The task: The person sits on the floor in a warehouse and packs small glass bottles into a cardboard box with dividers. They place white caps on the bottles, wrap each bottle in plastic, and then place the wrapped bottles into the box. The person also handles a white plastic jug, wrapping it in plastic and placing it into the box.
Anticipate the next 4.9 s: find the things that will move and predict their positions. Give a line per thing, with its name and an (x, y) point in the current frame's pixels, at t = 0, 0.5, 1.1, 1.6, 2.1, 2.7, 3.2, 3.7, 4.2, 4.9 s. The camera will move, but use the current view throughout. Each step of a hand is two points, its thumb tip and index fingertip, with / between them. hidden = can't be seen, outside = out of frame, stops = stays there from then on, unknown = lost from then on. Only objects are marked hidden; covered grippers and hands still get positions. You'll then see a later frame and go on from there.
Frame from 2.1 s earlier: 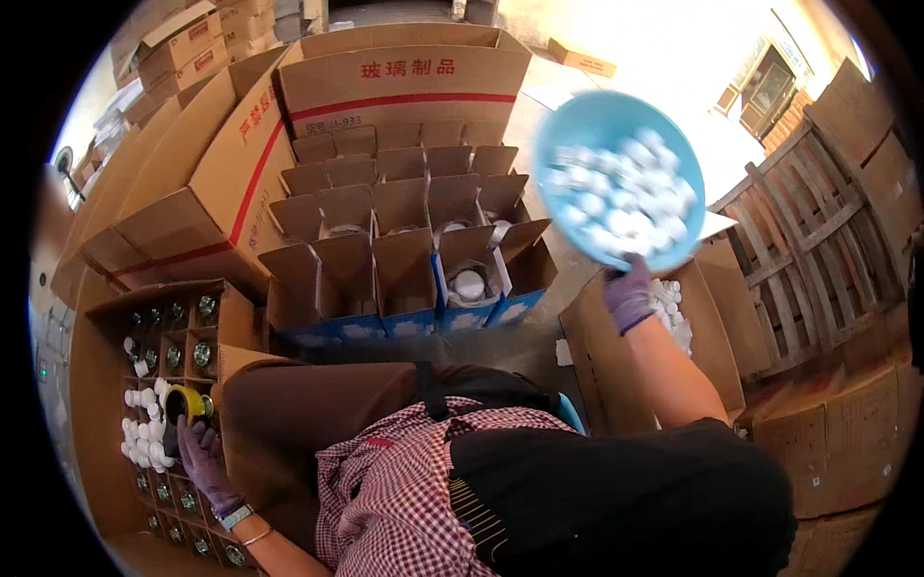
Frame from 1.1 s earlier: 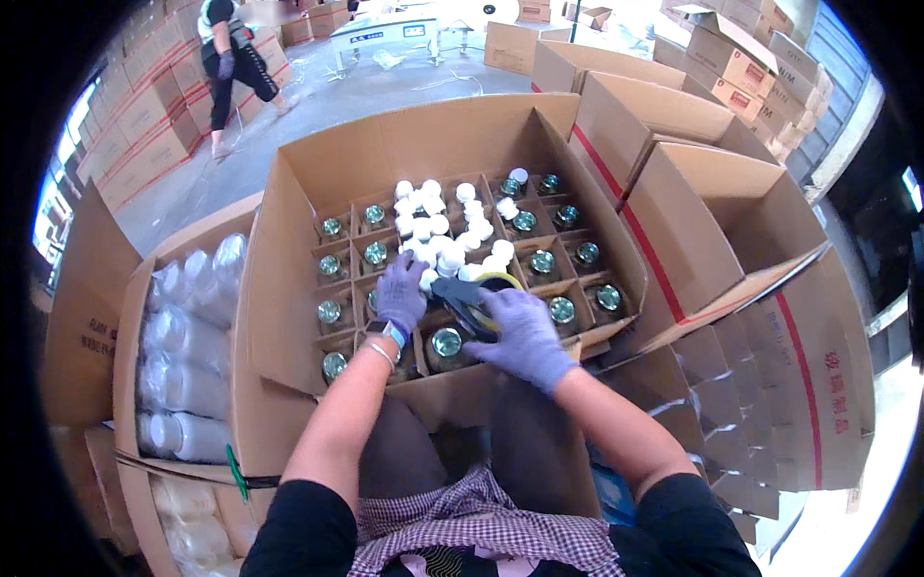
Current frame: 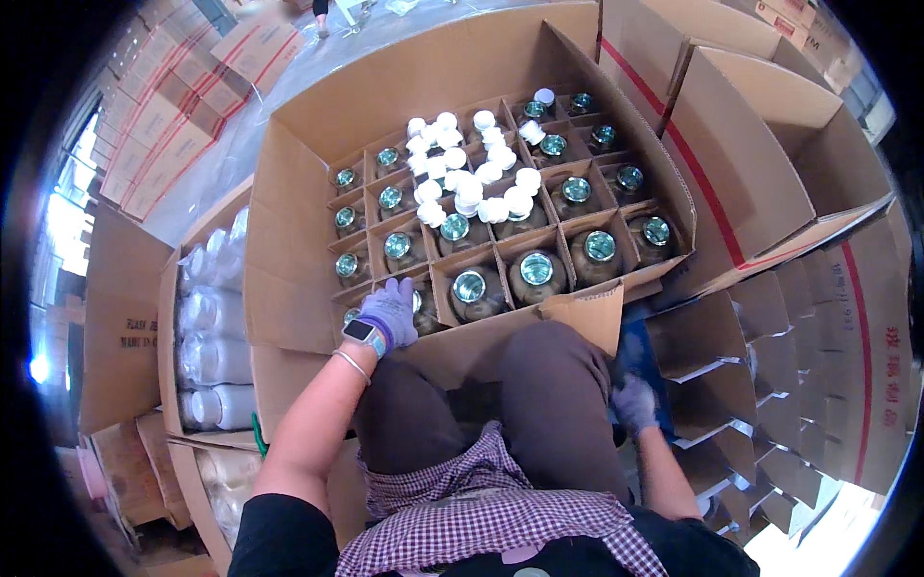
small white cap: hidden hidden (401, 221) (409, 240) (403, 241) (395, 242) stops
small white cap: hidden (496, 209) (496, 209) (488, 208) (528, 276) (537, 269) stops
small white cap: hidden hidden hidden hidden (526, 180) (529, 181) (573, 185) stops
small white cap: hidden hidden hidden hidden (469, 208) (469, 208) (472, 207) (350, 251) (355, 264) (353, 266)
left hand: (411, 327)/(404, 281) (424, 241)/(406, 233) (415, 233)/(395, 214) (419, 264)/(404, 231) (437, 202)/(421, 180) (476, 234)/(447, 207) (483, 221)/(460, 201) (364, 258)/(346, 242) (359, 279)/(352, 251) (362, 280)/(345, 250)
right hand: (609, 385)/(618, 379) (521, 211)/(513, 188) (513, 223)/(503, 190) (485, 222)/(492, 197) (529, 299)/(528, 250) (543, 182)/(531, 168) (559, 197)/(573, 170) (478, 187)/(496, 142) (470, 193)/(463, 160) (472, 212)/(463, 199)

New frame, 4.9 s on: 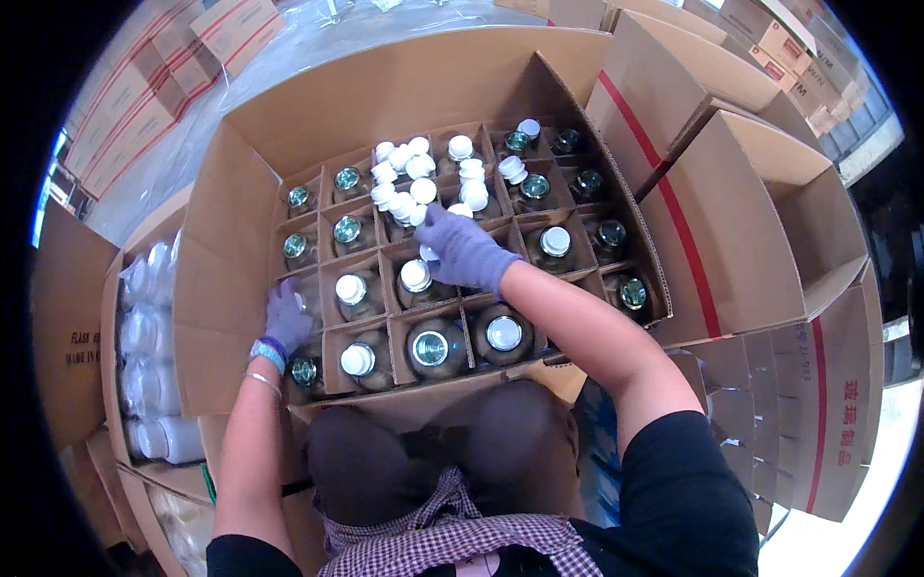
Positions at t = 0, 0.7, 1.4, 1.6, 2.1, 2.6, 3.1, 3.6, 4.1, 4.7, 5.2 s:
small white cap: (430, 251) (522, 237) (611, 227) stops
left hand: (309, 314)/(291, 279) (355, 266)/(339, 223) (358, 230)/(347, 189) (353, 239)/(340, 209) (352, 240)/(343, 216) (363, 253)/(349, 226) (373, 193)/(351, 178) (299, 262)/(285, 238) (310, 263)/(298, 231) (398, 182)/(381, 158) (350, 175)/(335, 167)
right hand: (434, 257)/(425, 242) (604, 233)/(619, 211) (477, 207)/(462, 193) (488, 183)/(490, 167) (523, 190)/(532, 166) (505, 183)/(513, 166) (594, 161)/(598, 145) (579, 147)/(587, 140) (573, 175)/(583, 152) (408, 172)/(415, 153) (502, 144)/(512, 127)

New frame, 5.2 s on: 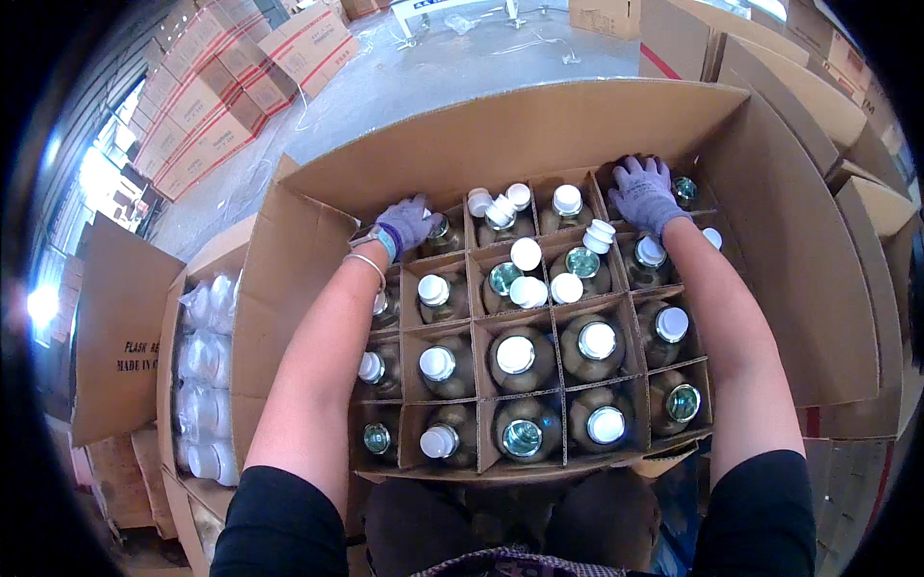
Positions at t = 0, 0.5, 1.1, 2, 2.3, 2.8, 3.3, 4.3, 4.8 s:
small white cap: (567, 199) (567, 199) (567, 199) (567, 199) (567, 199) (567, 199) (567, 199) (538, 191) (500, 406)
small white cap: (598, 237) (598, 237) (598, 237) (598, 237) (598, 237) (598, 237) (598, 237) (598, 237) (584, 221)
left hand: (441, 219)/(424, 207) (467, 235)/(444, 206) (479, 212)/(479, 192) (477, 214)/(476, 198) (481, 208)/(480, 192) (377, 247)/(363, 232) (386, 243)/(370, 234) (543, 205)/(527, 178) (515, 431)/(498, 385)
right hand: (612, 194)/(622, 174) (519, 193)/(534, 182) (493, 240)/(495, 220) (573, 189)/(584, 160) (690, 176)/(695, 164) (666, 190)/(654, 170) (653, 168)/(662, 149) (668, 412)/(674, 394) (582, 232)/(571, 206)

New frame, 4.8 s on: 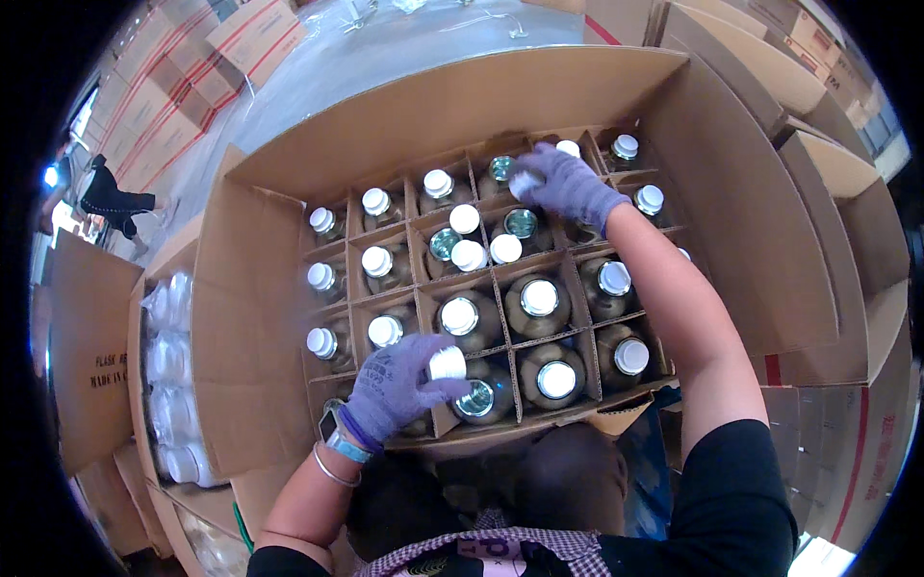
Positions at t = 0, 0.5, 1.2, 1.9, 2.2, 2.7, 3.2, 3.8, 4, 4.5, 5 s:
small white cap: (448, 365) (481, 396) stops
small white cap: (524, 183) (499, 168) (514, 166) stops
left hand: (466, 390)/(446, 346) (493, 418)/(483, 376) (494, 263)/(460, 238) (452, 243)/(437, 229) (476, 258)/(450, 220) (300, 254)/(301, 227) (424, 486)/(409, 457) (418, 439)/(411, 425) (406, 421)/(399, 407) (384, 457)/(376, 440) (359, 563)/(353, 551)
right hand: (523, 193)/(511, 170) (480, 179)/(501, 156) (525, 228)/(527, 200) (464, 228)/(450, 210) (494, 211)/(508, 181) (679, 333)/(697, 308) (680, 373)/(710, 328) outside outside outside (341, 425)/(338, 398)

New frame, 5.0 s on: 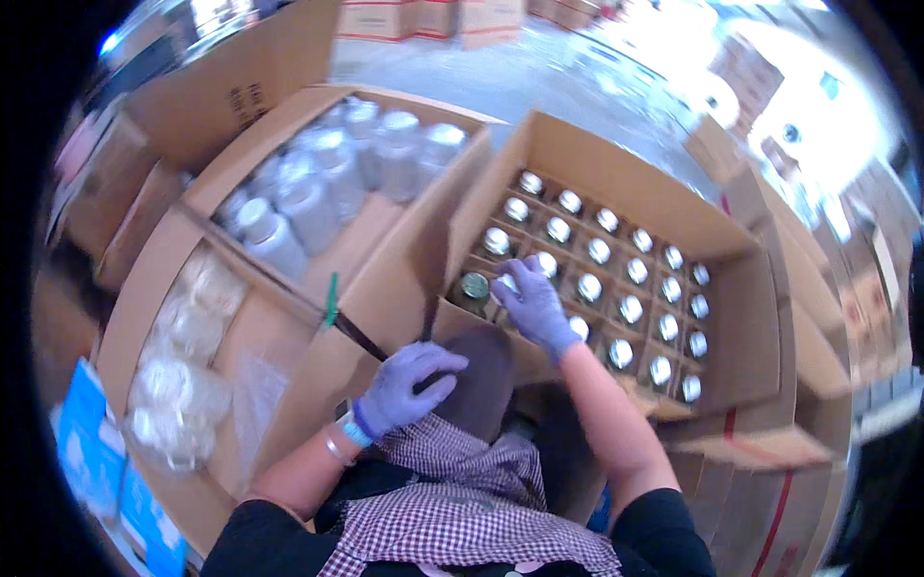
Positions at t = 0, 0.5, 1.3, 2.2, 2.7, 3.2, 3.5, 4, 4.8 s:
white plastic jug body: (274, 245) (277, 250) (296, 222) (541, 398) (344, 297) (496, 379) (530, 394) (640, 436) (630, 458)
white jug cup lid: (256, 219) (254, 221) (356, 206) (619, 480) (650, 374) (659, 372) stops
round white jug base: hidden hidden hidden (529, 379) (470, 369) (424, 359) (463, 388) (608, 301) (594, 309)
silvered glass bottle: (471, 291) (471, 291) (471, 291) (471, 291) (471, 291) (471, 291) (471, 291) (471, 291) (509, 275)
left hand: (451, 382)/(459, 366) (273, 239)/(264, 223) (360, 264)/(352, 112) (528, 438)/(497, 382) (353, 340)/(328, 304) (408, 342)/(432, 337) (451, 366)/(460, 352) (596, 325)/(606, 301) (499, 288)/(504, 233)
right hand: (496, 288)/(503, 273) (455, 300)/(472, 278) (451, 343)/(510, 234) (625, 485)/(621, 447) (643, 378)/(662, 353) (567, 457)/(601, 400) (563, 473)/(581, 418) (648, 487)/(657, 476) (659, 482)/(676, 453)

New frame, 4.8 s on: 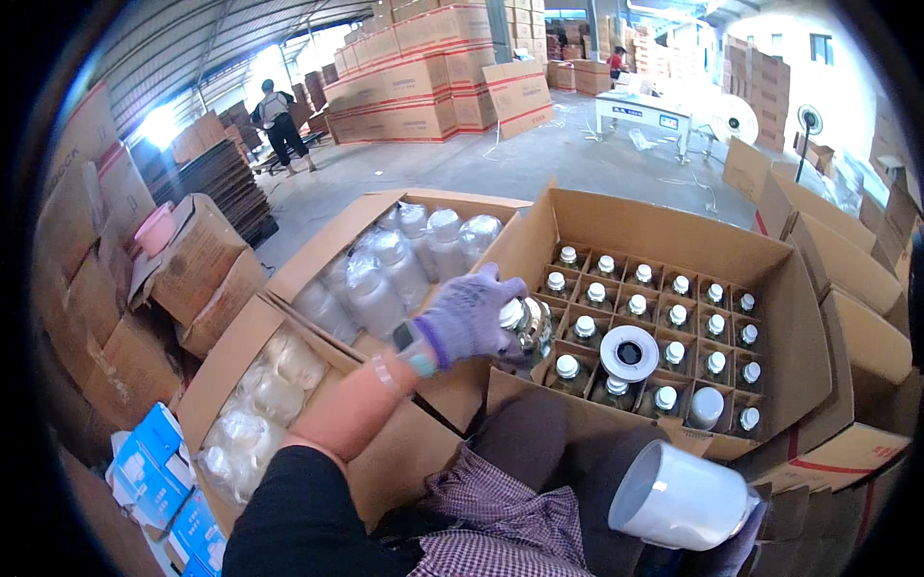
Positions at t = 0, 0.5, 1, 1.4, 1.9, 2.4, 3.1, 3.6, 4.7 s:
white plastic jug body: (681, 498) (595, 483) (595, 486) (523, 467) (474, 488) (522, 450) (512, 421) (544, 423) (532, 422)
white jug cup lid: (706, 405) (706, 405) (706, 405) (706, 405) (706, 405) (706, 405) (706, 395) (630, 453) (597, 473)
silvered glass bottle: (523, 329) (499, 505) (528, 484) hidden hidden hidden hidden hidden hidden
left hand: (517, 342)/(515, 294) (494, 502)/(490, 450) (522, 506)/(514, 461) (511, 472)/(531, 428) (466, 485)/(477, 440) (467, 469)/(475, 424) (459, 415)/(470, 408) (497, 489)/(502, 452) (481, 462)/(472, 416)
right hand: (705, 515)/(727, 483) (684, 453)/(675, 440) (664, 460)/(660, 456) (558, 527)/(600, 455) (498, 549)/(562, 483) (635, 445)/(644, 405) (698, 401)/(722, 371) (610, 454)/(605, 419) (638, 472)/(582, 456)

